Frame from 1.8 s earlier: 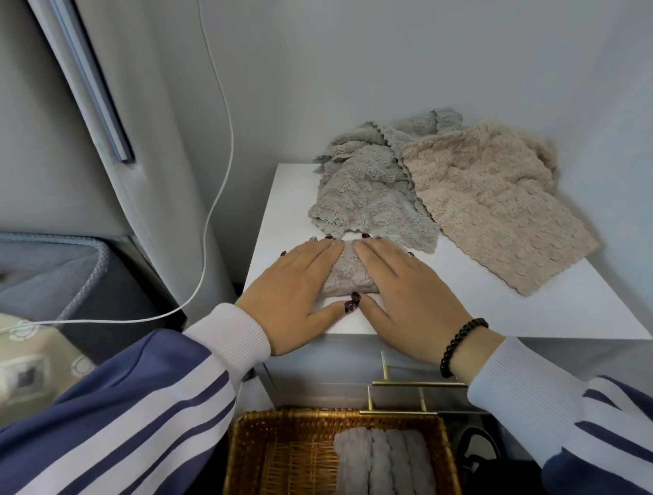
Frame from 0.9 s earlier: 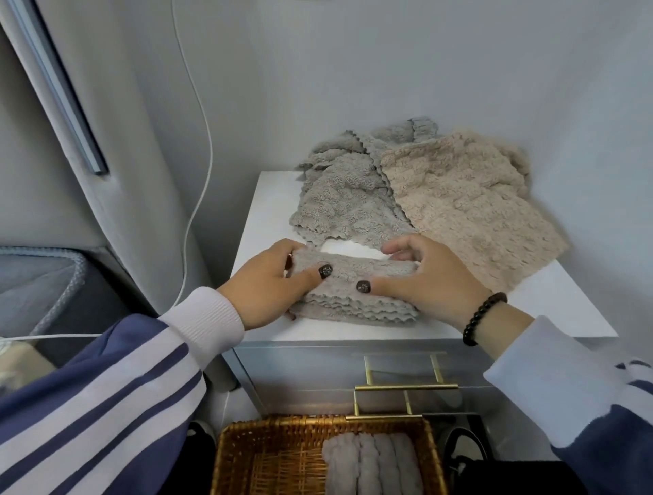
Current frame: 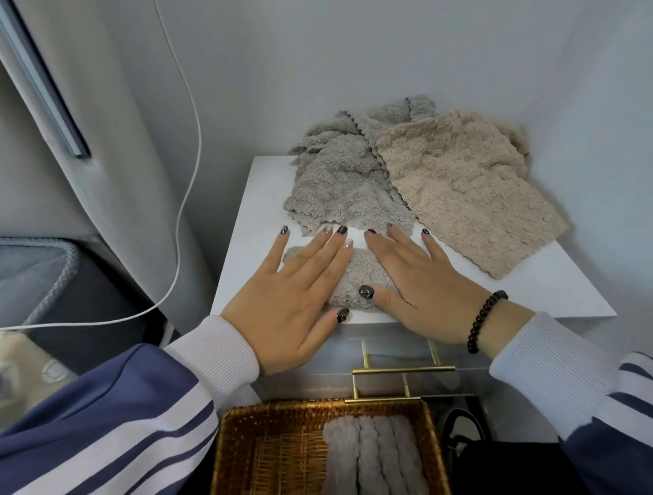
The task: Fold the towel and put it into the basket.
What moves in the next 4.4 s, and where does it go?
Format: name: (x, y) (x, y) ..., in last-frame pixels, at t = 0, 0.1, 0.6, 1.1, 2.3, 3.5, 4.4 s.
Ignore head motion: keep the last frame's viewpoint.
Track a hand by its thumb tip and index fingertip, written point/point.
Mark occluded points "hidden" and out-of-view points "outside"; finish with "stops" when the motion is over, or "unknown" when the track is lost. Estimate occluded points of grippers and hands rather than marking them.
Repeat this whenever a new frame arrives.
grey textured towel: (349, 278) (349, 279) (346, 279) (348, 282) (323, 488) (318, 457) (333, 447)
left hand: (338, 306)/(338, 246) (343, 314)/(339, 253) (328, 261)/(341, 239) (331, 293)/(325, 242) (298, 458)/(292, 409) (313, 436)/(316, 449) (321, 438)/(332, 442)
right hand: (367, 284)/(367, 230) (364, 283)/(374, 224) (361, 315)/(365, 241) (370, 289)/(367, 236) outside (306, 479)/(306, 476) outside/(317, 488)

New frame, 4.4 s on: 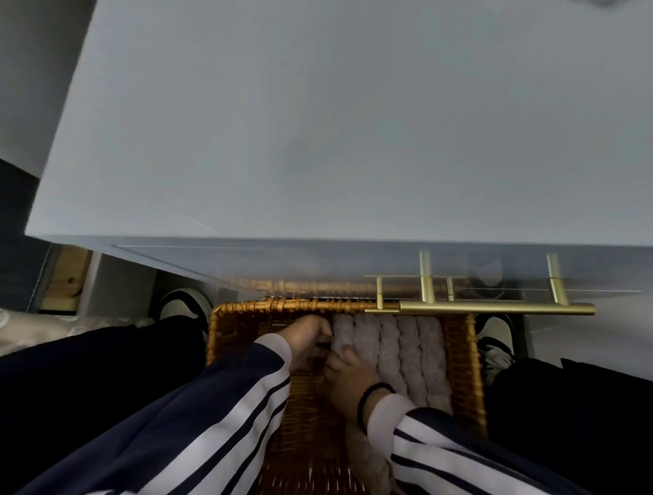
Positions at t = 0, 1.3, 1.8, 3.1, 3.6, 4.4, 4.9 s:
grey textured towel: (342, 342) (333, 373) (337, 433) hidden hidden hidden hidden
left hand: (329, 335)/(341, 338) (315, 334)/(323, 346) (318, 356)/(328, 346) outside unknown
right hand: (338, 397)/(322, 375) (352, 389)/(335, 357) (386, 390)/(384, 362) outside unknown

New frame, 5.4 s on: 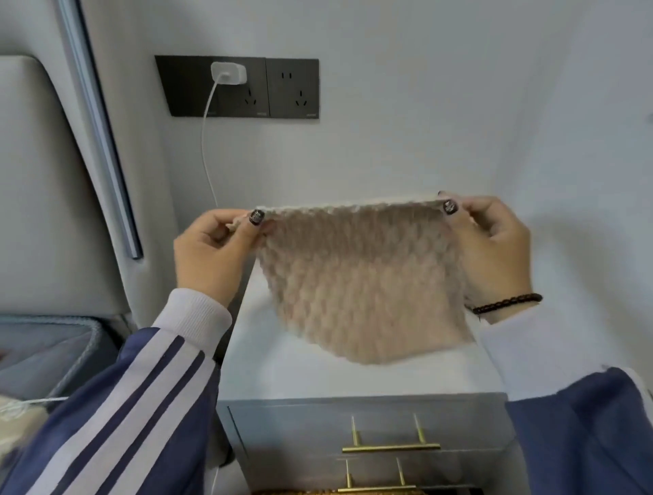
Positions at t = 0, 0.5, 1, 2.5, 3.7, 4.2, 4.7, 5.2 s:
beige textured towel: (365, 281) (371, 312) (377, 379) (373, 350) (361, 353) (363, 353) (359, 355) (365, 364)
left hand: (257, 220)/(254, 221) (256, 306)/(255, 292) (306, 360)/(285, 365) (340, 332)/(349, 308) (347, 351)/(340, 307) (345, 364)/(331, 310) (332, 412)/(333, 350) (288, 385)/(302, 369)
right hand: (450, 209)/(449, 211) (510, 342)/(482, 297) (485, 386)/(492, 395) (401, 322)/(382, 299) (371, 355)/(359, 321) (381, 359)/(390, 312) (375, 417)/(373, 335) (443, 371)/(429, 375)

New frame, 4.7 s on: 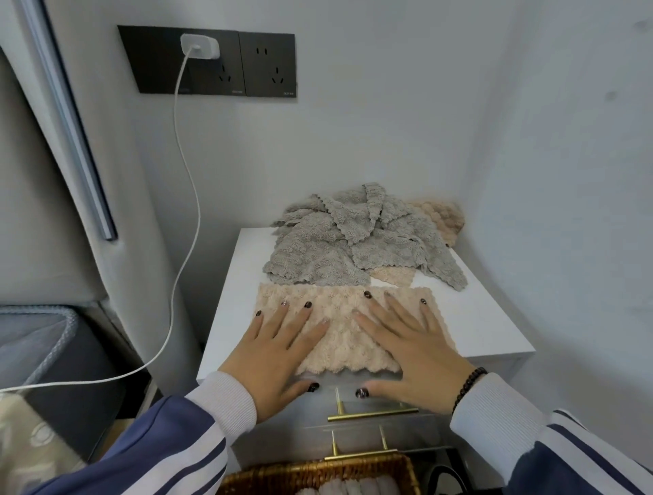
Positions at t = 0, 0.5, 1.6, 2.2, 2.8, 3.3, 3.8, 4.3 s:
beige textured towel: (342, 329) (347, 336) (354, 330) (350, 338) (333, 329) (320, 333) (276, 345) (273, 339)
left hand: (317, 383)/(317, 326) (273, 357)/(286, 342) (335, 323)/(315, 285) (329, 341)/(336, 308) (383, 380)/(380, 315) (311, 354)/(329, 331) (243, 329)/(247, 309) (229, 311)/(239, 335)
right hand: (357, 384)/(354, 308) (420, 338)/(407, 343) (405, 293)/(427, 302) (451, 355)/(417, 339) (399, 316)/(427, 333) (395, 281)/(397, 279) (332, 363)/(294, 333) (293, 313)/(318, 332)

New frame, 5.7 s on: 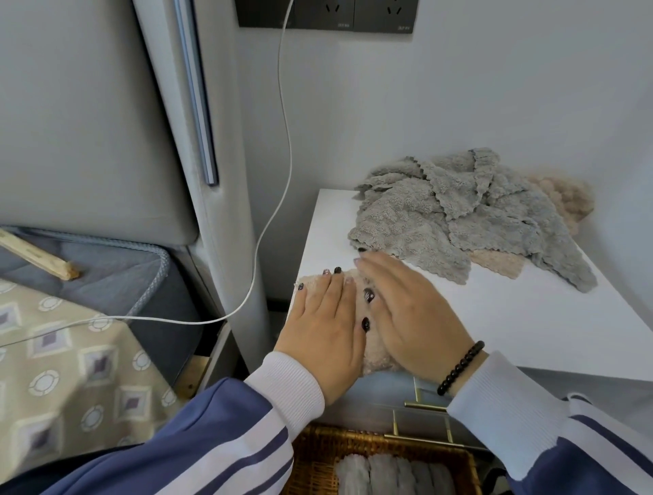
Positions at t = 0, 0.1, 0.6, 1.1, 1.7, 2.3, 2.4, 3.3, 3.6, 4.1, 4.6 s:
beige textured towel: (359, 322) (359, 323) (367, 321) (388, 320) (461, 227) (443, 315) (436, 315) (436, 315) (435, 317) (426, 315) (432, 316)
left hand: (359, 321)/(344, 283) (353, 327)/(340, 302) (351, 362)/(347, 317) (356, 379)/(378, 326) (397, 267)/(427, 232) (432, 308)/(429, 267) (427, 301)/(424, 260) (443, 328)/(429, 272) (434, 327)/(408, 269) (394, 363)/(415, 319) (393, 347)/(400, 323)
right hand: (376, 291)/(360, 262) (368, 307)/(352, 274) (389, 328)/(377, 291) (438, 352)/(408, 332) (516, 259)/(496, 219) (469, 311)/(444, 284) (455, 309)/(437, 283) (455, 315)/(444, 274) (449, 324)/(457, 275) (455, 379)/(430, 307) (467, 356)/(452, 331)

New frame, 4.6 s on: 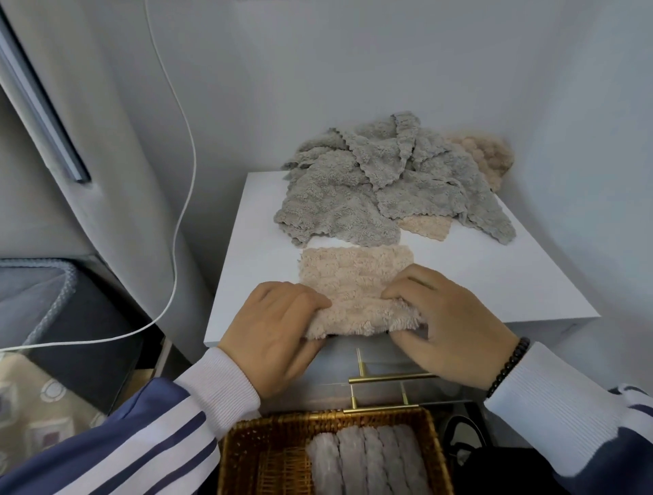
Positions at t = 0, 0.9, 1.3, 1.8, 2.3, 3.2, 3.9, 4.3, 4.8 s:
beige textured towel: (357, 291) (355, 268) (359, 273) (352, 296) (399, 254) (347, 441) outside outside outside
left hand: (322, 329)/(326, 303) (330, 244)/(306, 241) (344, 260)/(323, 263) (356, 329)/(351, 262) (398, 270)/(399, 257) (343, 466)/(338, 433) outside outside outside
right hand: (391, 326)/(380, 302) (380, 246)/(399, 247) (375, 248)/(410, 261) (384, 291)/(379, 249) (405, 232)/(400, 230) (333, 402)/(355, 393) outside outside outside

